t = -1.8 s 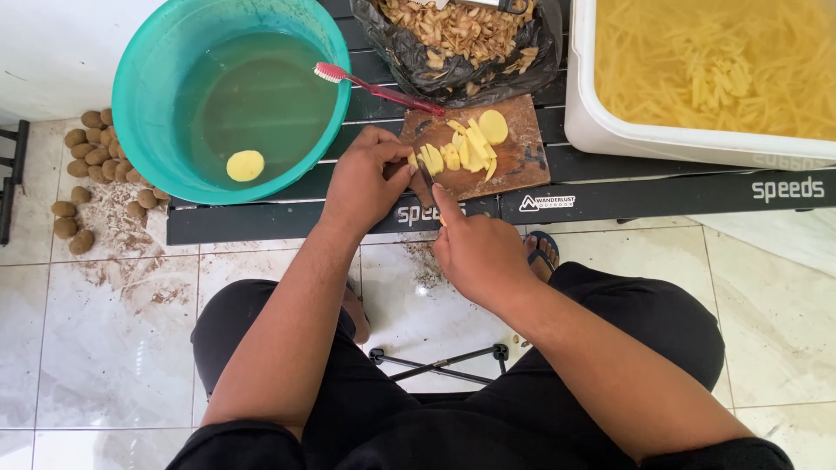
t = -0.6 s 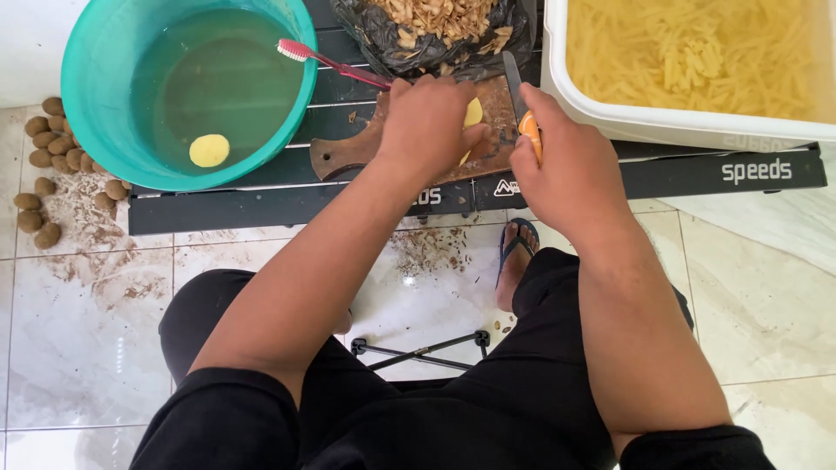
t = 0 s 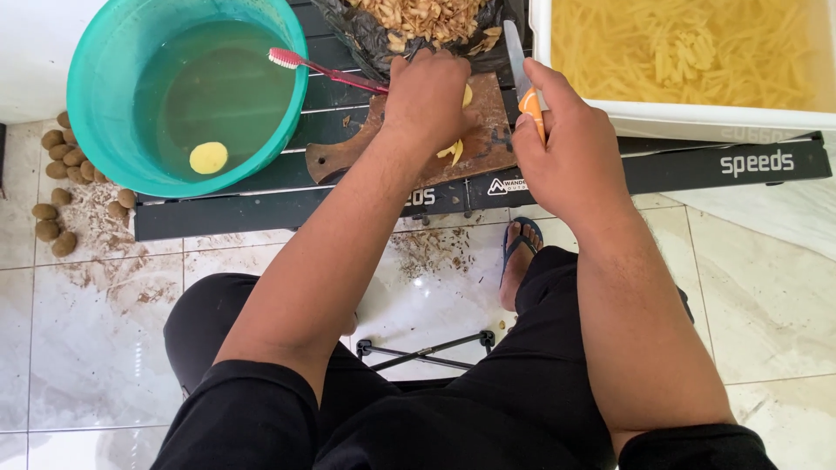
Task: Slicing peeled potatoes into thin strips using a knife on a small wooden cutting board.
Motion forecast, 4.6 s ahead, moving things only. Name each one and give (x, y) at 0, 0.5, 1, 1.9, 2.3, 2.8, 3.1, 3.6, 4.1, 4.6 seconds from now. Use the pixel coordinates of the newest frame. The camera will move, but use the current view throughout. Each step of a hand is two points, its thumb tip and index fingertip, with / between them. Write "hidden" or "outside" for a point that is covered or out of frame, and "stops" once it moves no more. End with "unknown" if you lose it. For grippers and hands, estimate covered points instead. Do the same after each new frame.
orange-handled knife: (525, 87) (522, 87) (508, 80) (382, 162) (372, 150) (375, 147) (377, 143) (376, 145) (371, 151) (375, 157)
round potato slice: (466, 95) (451, 85) (430, 71) (362, 145) stops
left hand: (464, 114)/(456, 83) (461, 104)/(455, 84) (440, 89)/(423, 48) (368, 164)/(359, 128) stops
right hand: (529, 125)/(527, 72) (525, 124)/(524, 73) (509, 124)/(512, 57) (396, 201)/(394, 153) (382, 201)/(381, 155) (384, 200)/(387, 151) (384, 201)/(388, 150) (385, 198)/(388, 148) (382, 197)/(379, 152) (388, 207)/(381, 159)

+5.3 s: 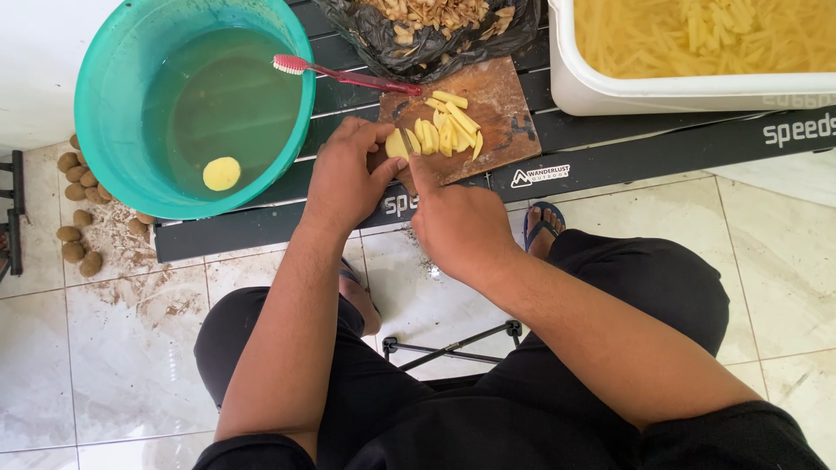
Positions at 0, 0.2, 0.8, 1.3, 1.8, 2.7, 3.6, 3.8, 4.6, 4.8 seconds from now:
orange-handled knife: (411, 153) (408, 153) (406, 149) (405, 163) (411, 153) (402, 153) (401, 155) (400, 157) (405, 163) (408, 170)
right hand: (425, 209)/(423, 159) (419, 208)/(417, 156) (417, 204)/(413, 153) (421, 215)/(411, 161) (427, 210)/(423, 154) (414, 206)/(406, 155) (417, 212)/(413, 159) (413, 212)/(409, 160) (420, 219)/(414, 163) (431, 222)/(421, 174)

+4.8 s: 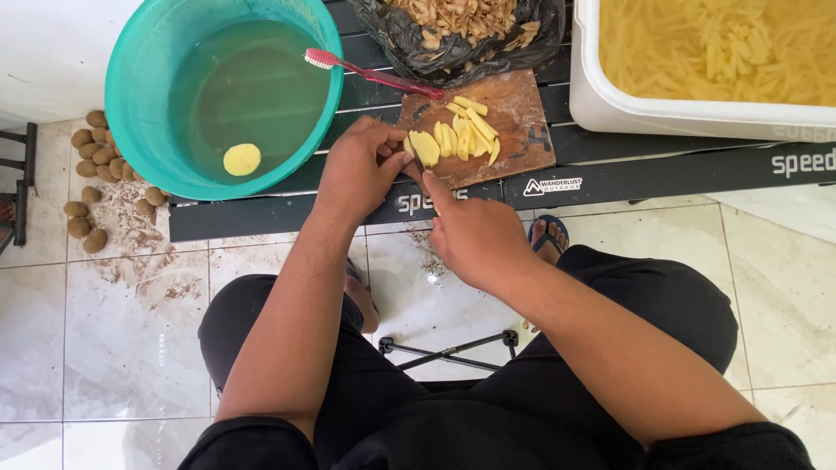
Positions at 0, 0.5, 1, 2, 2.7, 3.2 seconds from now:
orange-handled knife: (423, 170) (482, 138) (496, 132) (489, 133) (513, 113) (547, 112)
round potato slice: (421, 148) (432, 147) (432, 147) (432, 147) (432, 147) (444, 164)
red toothbrush: (371, 74) (371, 74) (371, 62) (356, 32) (355, 40) (355, 40)
left hand: (407, 160)/(403, 137) (417, 119)/(419, 105) (379, 63)/(379, 65) (366, 39)/(370, 41) (399, 179)/(395, 134) (398, 192)/(384, 158)
right hand: (442, 222)/(435, 174) (491, 173)/(483, 123) (504, 162)/(495, 115) (498, 167)/(486, 120) (523, 145)/(520, 95) (557, 140)/(557, 98)

